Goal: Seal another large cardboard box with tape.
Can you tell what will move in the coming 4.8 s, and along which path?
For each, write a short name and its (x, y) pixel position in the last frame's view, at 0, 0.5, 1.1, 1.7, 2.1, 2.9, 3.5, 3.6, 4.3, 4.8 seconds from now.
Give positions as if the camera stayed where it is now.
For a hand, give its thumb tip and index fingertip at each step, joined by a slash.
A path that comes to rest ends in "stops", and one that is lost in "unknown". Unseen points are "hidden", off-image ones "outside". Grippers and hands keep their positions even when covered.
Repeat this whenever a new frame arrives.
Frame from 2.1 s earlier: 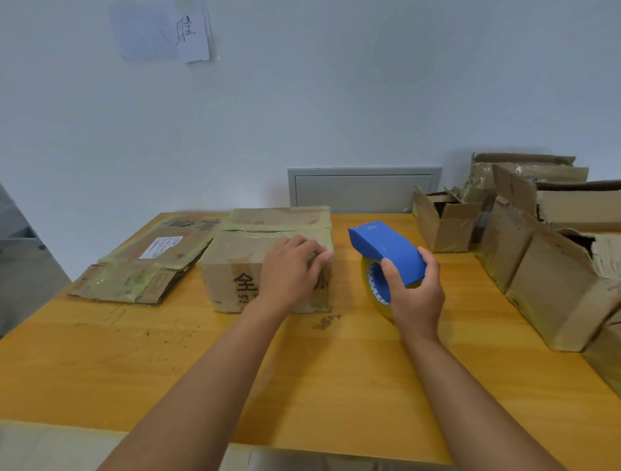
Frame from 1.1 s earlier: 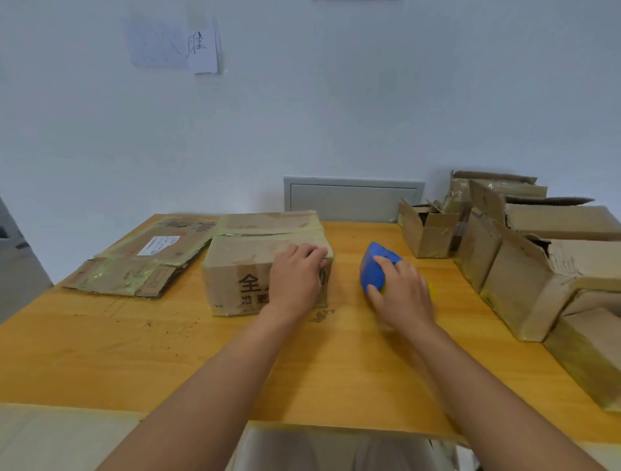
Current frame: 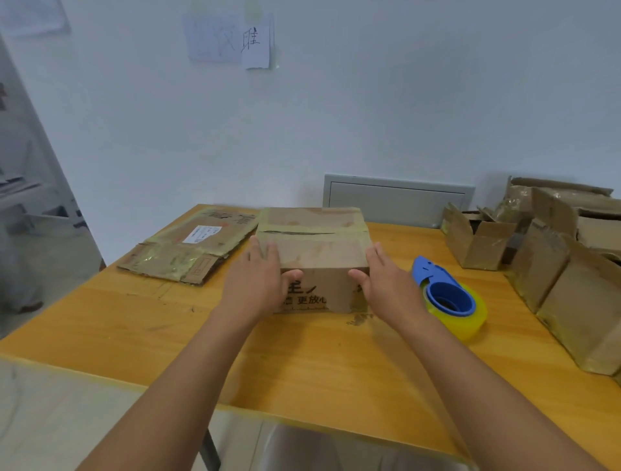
cardboard box with black Chinese characters: (313, 259) (329, 232) (329, 246) (328, 251) (327, 255) (331, 191) (316, 256) (315, 257) (358, 203) (353, 225)
left hand: (299, 268)/(271, 239) (279, 244)/(262, 217) (275, 230)/(263, 241) (266, 220)/(259, 247) (261, 210)/(258, 233) (259, 223)/(258, 222) (276, 283)/(257, 267) (281, 273)/(250, 247) (323, 203)/(309, 200) (316, 234)/(314, 224)
right hand: (351, 269)/(368, 244) (382, 241)/(394, 231) (380, 238)/(387, 256) (389, 233)/(388, 256) (391, 220)/(390, 240) (387, 233)/(399, 221) (351, 292)/(373, 274) (350, 284)/(382, 256) (390, 205)/(399, 210) (383, 219)/(403, 216)

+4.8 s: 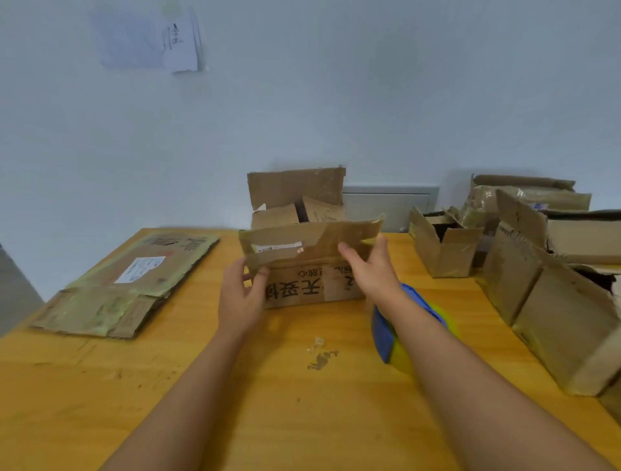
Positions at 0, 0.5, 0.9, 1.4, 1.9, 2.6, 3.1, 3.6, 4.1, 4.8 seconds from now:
cardboard box with black Chinese characters: (307, 248) (293, 266) (297, 266) (291, 260) (294, 260) (300, 234) (368, 212) (378, 226) stops
left hand: (263, 265)/(260, 253) (230, 287)/(250, 276) (273, 271)/(251, 250) (235, 260)/(241, 239) (244, 267)/(235, 242) (251, 246)/(249, 236) (321, 228)/(314, 216) (337, 230)/(324, 220) (337, 230)/(311, 214) (160, 317)/(137, 297)
right hand: (338, 241)/(362, 232) (358, 256)/(356, 253) (327, 301)/(330, 252) (323, 275)/(359, 250) (351, 242)/(374, 232) (345, 231)/(362, 231) (416, 221)/(427, 218) (423, 232)/(448, 219) (413, 234)/(455, 211) (215, 323)/(232, 283)

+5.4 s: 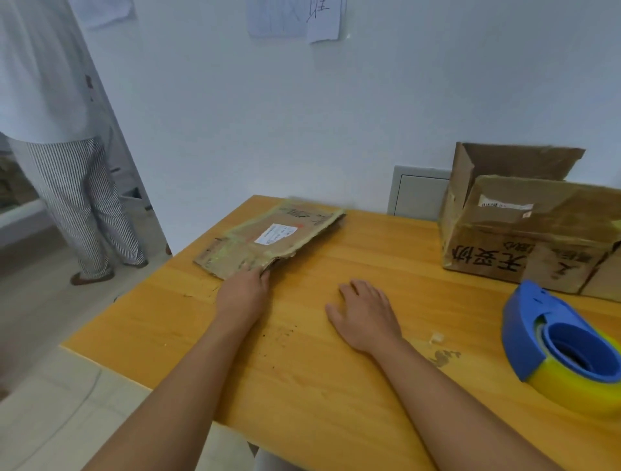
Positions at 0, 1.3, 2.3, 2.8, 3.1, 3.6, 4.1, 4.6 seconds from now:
cardboard box with red print and white label: (270, 240) (341, 271) (343, 271) (345, 270) (348, 270) (348, 271) (349, 277) (346, 288)
left hand: (264, 268)/(263, 278) (296, 255)/(238, 198) (306, 265)/(265, 217) (299, 261)/(263, 219) (305, 264)/(253, 206) (306, 269)/(289, 219) (311, 273)/(266, 219) (303, 286)/(272, 237)
right hand: (329, 301)/(341, 280) (466, 213)/(451, 214) (424, 256)/(446, 199) (437, 250)/(449, 206) (429, 271)/(464, 205) (414, 278)/(454, 210) (432, 276)/(443, 234) (408, 301)/(424, 247)

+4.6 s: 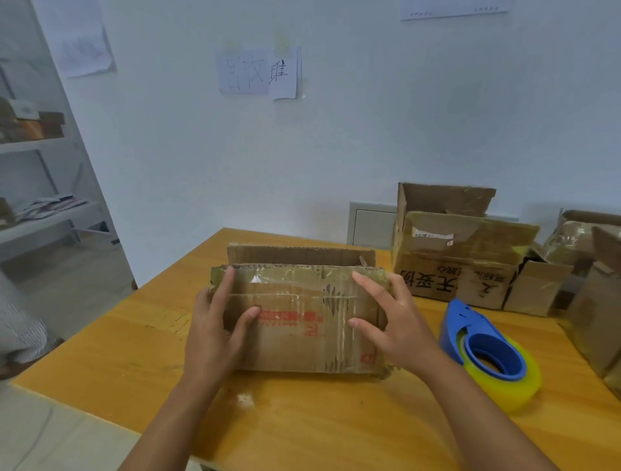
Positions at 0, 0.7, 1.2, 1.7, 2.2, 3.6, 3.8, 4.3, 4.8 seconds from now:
blue tape dispenser with yellowish tape roll: (490, 355) (490, 355) (490, 355) (490, 355) (490, 355) (434, 344) (440, 346) (449, 333) (323, 254)
cardboard box with red print and white label: (303, 313) (300, 319) (302, 317) (304, 322) (304, 325) (303, 335) (303, 334) (301, 332) (305, 326)
left hand: (257, 310)/(230, 266) (253, 325)/(241, 288) (256, 311)/(251, 298) (264, 309)/(259, 280) (301, 330)/(293, 280) (298, 326)/(285, 284) (298, 325)/(284, 284) (298, 325)/(285, 282) (297, 323)/(279, 279)
right hand: (348, 319)/(355, 271) (354, 331)/(368, 287) (348, 324)/(365, 304) (348, 310)/(354, 283) (306, 326)/(303, 277) (452, 325)/(445, 303) (468, 325)/(456, 307) (443, 320)/(473, 309) (330, 239)/(336, 223)

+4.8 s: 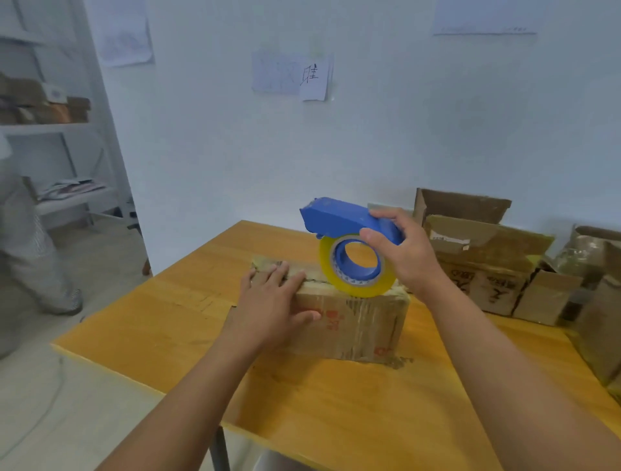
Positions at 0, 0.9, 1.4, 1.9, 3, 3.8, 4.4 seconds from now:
left hand: (320, 309)/(305, 268) (291, 210)/(304, 232) (298, 235)/(306, 238) (306, 246)/(314, 233) (307, 237)/(311, 225) (295, 250)/(300, 250) (248, 237)/(250, 235)
right hand: (360, 232)/(366, 219) (370, 224)/(363, 209) (370, 223)/(363, 207) (370, 222)/(362, 207) (379, 213)/(367, 208) (366, 220)/(357, 207) (354, 210)/(345, 191)

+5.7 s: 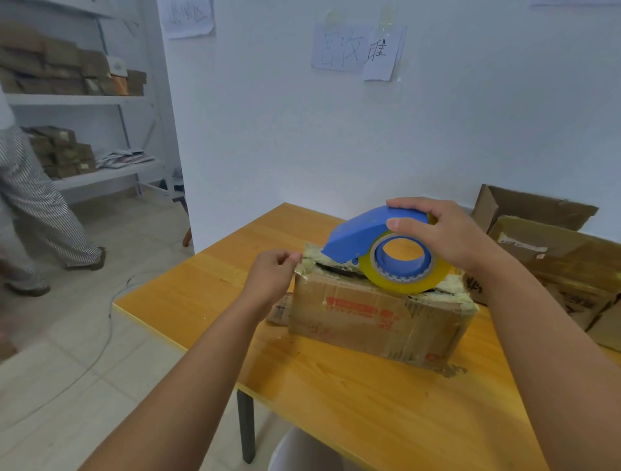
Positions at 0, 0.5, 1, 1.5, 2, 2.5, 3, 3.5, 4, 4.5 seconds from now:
blue tape dispenser with yellowish tape roll: (395, 250) (394, 245) (396, 244) (436, 252) (432, 255) (431, 255) (443, 258) (463, 261) (458, 261) (499, 268)
left hand: (299, 248)/(301, 258) (326, 262)/(313, 236) (325, 263)/(331, 248) (336, 264)/(336, 256) (352, 284)/(342, 265) (374, 297)/(364, 260) (373, 293)/(365, 264) (382, 297)/(376, 262) (405, 313)/(379, 273) (405, 306)/(383, 266)
right hand: (389, 220)/(384, 201) (391, 214)/(392, 192) (395, 211)/(397, 197) (427, 219)/(427, 201) (419, 222)/(421, 205) (421, 220)/(422, 203) (441, 223)/(438, 208) (454, 225)/(453, 211) (449, 223)/(451, 211) (498, 232)/(487, 217)

